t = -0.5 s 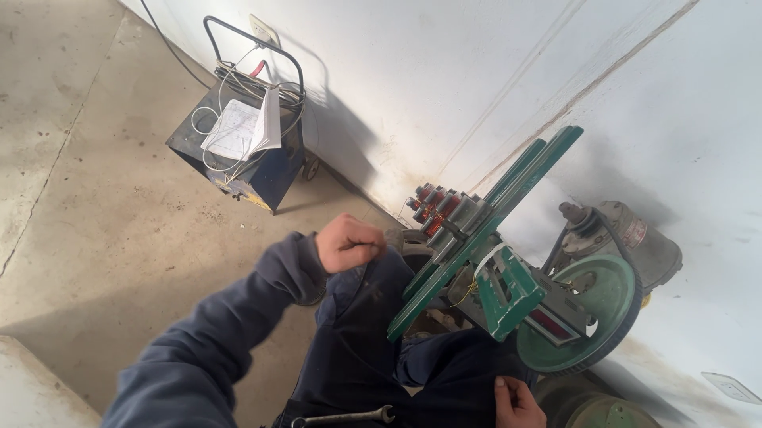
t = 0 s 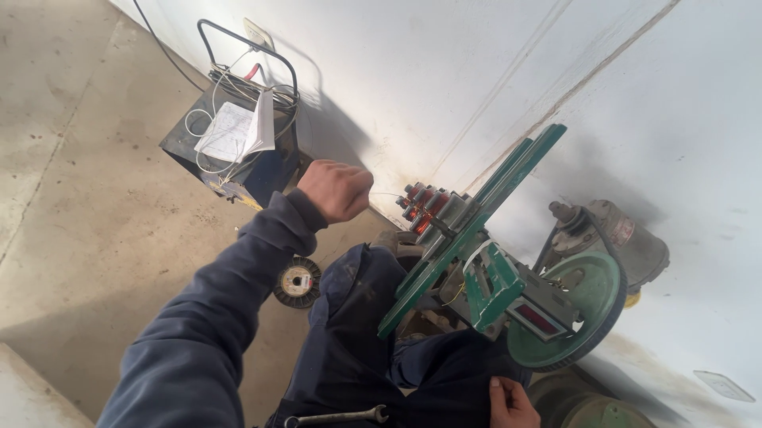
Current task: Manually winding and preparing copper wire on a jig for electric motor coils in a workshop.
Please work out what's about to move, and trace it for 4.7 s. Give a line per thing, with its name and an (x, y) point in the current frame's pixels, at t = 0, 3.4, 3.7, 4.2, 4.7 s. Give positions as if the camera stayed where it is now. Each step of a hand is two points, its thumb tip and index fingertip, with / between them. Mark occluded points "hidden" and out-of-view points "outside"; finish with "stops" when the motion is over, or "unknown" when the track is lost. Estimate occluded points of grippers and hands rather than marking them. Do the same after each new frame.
steel combination wrench: (337, 417) (337, 417) (337, 417) (337, 417) (371, 421)
left hand: (362, 184)/(355, 186) (394, 184)/(402, 186) (389, 192)/(403, 198) (352, 325)/(359, 311) outside/(373, 414)
right hand: (495, 379)/(495, 380) (501, 358)/(505, 357) (491, 367)/(496, 365) (495, 377)/(497, 377) (447, 378)/(449, 369)

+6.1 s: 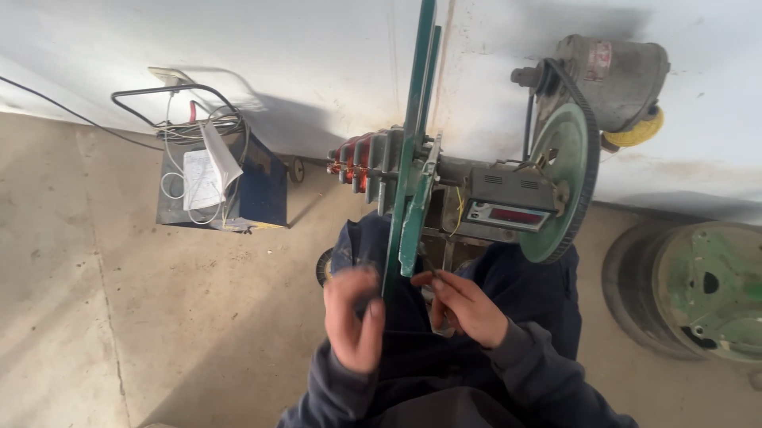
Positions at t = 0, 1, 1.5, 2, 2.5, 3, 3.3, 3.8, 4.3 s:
green winding jig with stepped coil former: (399, 166) (414, 163) (418, 162) (417, 159) (405, 162) (410, 162) (402, 165) (425, 158) (417, 169)
steel combination wrench: (438, 304) (446, 234) (444, 238) (445, 237) (460, 220) (475, 203) (428, 239) (579, 321) (581, 344)
left hand: (378, 303)/(373, 276) (428, 247)/(420, 226) (430, 240)/(426, 231) (425, 235)/(424, 230) (416, 245)/(410, 247) (417, 270)/(413, 248) (400, 289)/(414, 260) (332, 193)/(361, 188) (334, 164)/(359, 157)
right hand: (438, 283)/(415, 285) (440, 243)/(437, 213) (438, 254)/(435, 221) (437, 255)/(449, 223) (447, 203)/(444, 193) (477, 225)/(462, 237) (454, 231)/(438, 239) (562, 324)/(559, 320) (569, 349)/(564, 346)

